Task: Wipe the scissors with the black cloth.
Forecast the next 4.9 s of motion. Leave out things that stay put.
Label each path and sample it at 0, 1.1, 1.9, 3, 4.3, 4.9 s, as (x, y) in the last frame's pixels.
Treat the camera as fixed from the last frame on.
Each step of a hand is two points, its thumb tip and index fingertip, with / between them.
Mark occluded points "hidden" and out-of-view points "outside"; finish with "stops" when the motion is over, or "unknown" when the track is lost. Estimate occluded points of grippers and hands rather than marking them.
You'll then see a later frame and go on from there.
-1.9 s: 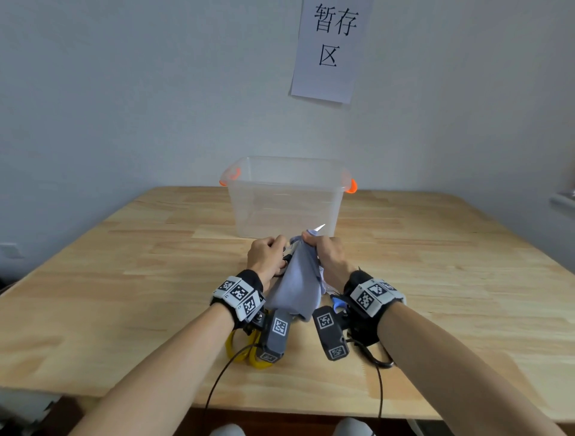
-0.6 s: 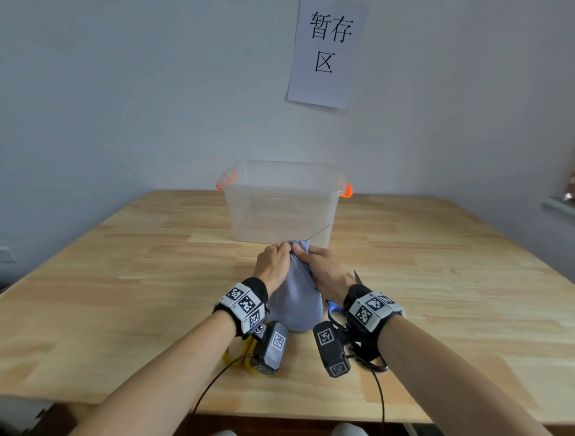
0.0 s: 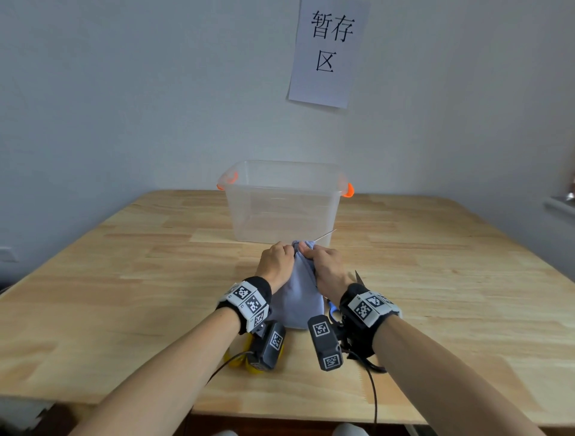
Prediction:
small black-handled scissors: (313, 241) (291, 252) (286, 255) (253, 249) (287, 241) (285, 241)
left hand: (285, 246)/(289, 257) (273, 251)/(279, 262) (269, 251)/(276, 261) (260, 238)/(261, 260) (289, 241)/(286, 259) (280, 243)/(280, 257)
right hand: (294, 246)/(294, 254) (298, 244)/(296, 248) (302, 243)/(300, 247) (306, 237)/(302, 248) (301, 254)/(297, 254) (306, 251)/(297, 251)

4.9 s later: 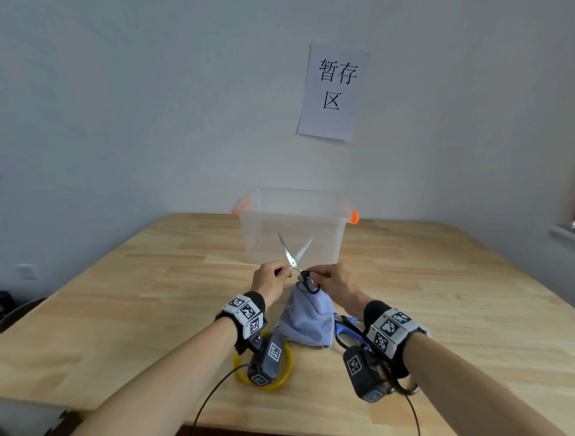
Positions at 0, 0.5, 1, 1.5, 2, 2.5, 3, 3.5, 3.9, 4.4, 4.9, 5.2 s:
small black-handled scissors: (294, 264) (283, 263) (284, 265) (289, 263) (299, 266) (302, 266) (299, 267) (304, 271) (309, 268) (306, 268) stops
grey-blue cloth: (307, 314) (307, 314) (308, 314) (314, 300) (310, 303) (307, 304) stops
left hand: (289, 266)/(289, 279) (292, 267)/(271, 277) (292, 267)/(272, 278) (300, 266)/(278, 276) (308, 270)/(288, 278) (311, 271)/(305, 261) (309, 275)/(297, 275) (315, 283)/(294, 283) (320, 277)/(296, 277) (318, 279)/(293, 280) (316, 280)/(295, 281) (316, 279)/(298, 278)
right hand: (314, 274)/(305, 274) (329, 292)/(328, 294) (334, 303)/(335, 305) (328, 259)/(328, 269) (316, 262)/(315, 267) (311, 264)/(309, 268) (303, 265)/(297, 274) (308, 266)/(304, 281) (314, 259)/(309, 275) (315, 256)/(309, 271) (305, 266)/(298, 275) (303, 265)/(298, 275)

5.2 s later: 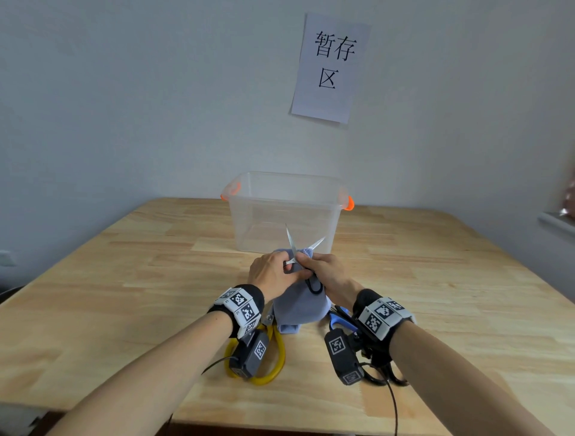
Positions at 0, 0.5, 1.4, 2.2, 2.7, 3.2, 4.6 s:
small black-handled scissors: (296, 258) (298, 259) (293, 261) (295, 261) (296, 262) (293, 260) (288, 266)
left hand: (310, 269)/(292, 268) (312, 272)/(285, 274) (308, 275)/(282, 275) (311, 275)/(287, 280) (308, 276)/(281, 279) (308, 273)/(287, 280) (301, 278)/(274, 281)

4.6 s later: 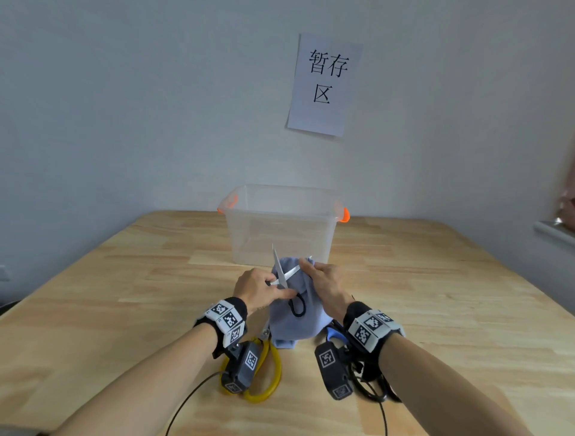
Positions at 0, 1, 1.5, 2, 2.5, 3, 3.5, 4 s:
left hand: (297, 291)/(269, 294) (300, 284)/(276, 289) (295, 287)/(274, 290) (302, 290)/(274, 289) (300, 291)/(271, 285) (303, 294)/(278, 288) (306, 293)/(283, 293) (306, 292)/(286, 296)
right hand: (300, 260)/(296, 276) (298, 270)/(293, 283) (294, 274)/(289, 277) (293, 267)/(289, 274) (295, 282)/(287, 281) (293, 275)/(292, 276) (300, 267)/(300, 275) (301, 267)/(302, 276)

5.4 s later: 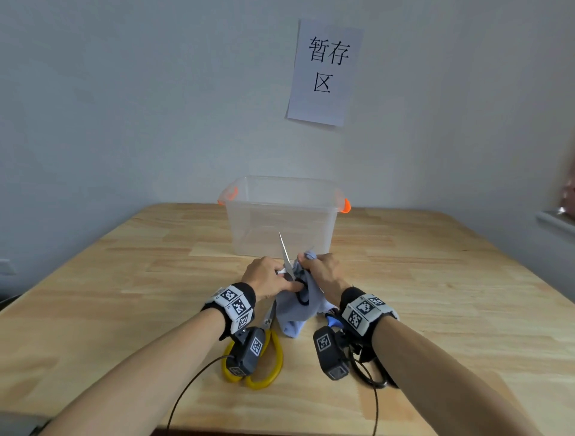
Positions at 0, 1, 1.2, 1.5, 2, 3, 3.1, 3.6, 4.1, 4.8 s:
small black-handled scissors: (289, 267) (284, 265) (288, 263) (289, 264) (288, 266) (282, 275) (285, 275) (276, 267) (282, 262) (288, 268)
left hand: (302, 285)/(274, 284) (299, 284)/(275, 287) (303, 282)/(277, 284) (304, 280)/(272, 281) (303, 283)/(274, 280) (300, 292)/(278, 295) (303, 292)/(279, 295) (293, 283)/(261, 284) (299, 276)/(270, 277) (303, 285)/(274, 286)
right hand: (298, 259)/(301, 271) (293, 256)/(293, 270) (297, 254)/(297, 265) (299, 254)/(298, 265) (296, 257)/(298, 267) (307, 260)/(304, 269) (309, 257)/(306, 268) (313, 257)/(311, 268) (301, 252)/(298, 261) (308, 257)/(308, 268)

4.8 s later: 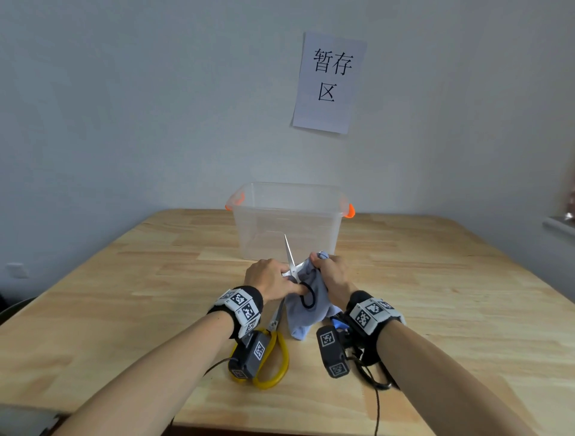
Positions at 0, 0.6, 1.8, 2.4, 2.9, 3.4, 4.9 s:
small black-handled scissors: (294, 271) (291, 258) (293, 260) (292, 263) (298, 260) (301, 261) (298, 265)
grey-blue cloth: (309, 301) (309, 301) (313, 300) (314, 297) (319, 291) (310, 298) (307, 303)
left hand: (308, 288)/(280, 288) (311, 257)/(289, 274) (300, 269)/(300, 273) (304, 267)/(282, 272) (310, 263)/(294, 272) (314, 268)/(290, 277) (319, 276)/(300, 278)
right hand: (313, 260)/(313, 271) (312, 262)/(309, 271) (316, 261)/(312, 269) (326, 260)/(323, 266) (339, 244)/(338, 253) (319, 251)/(314, 263) (308, 257)/(309, 270)

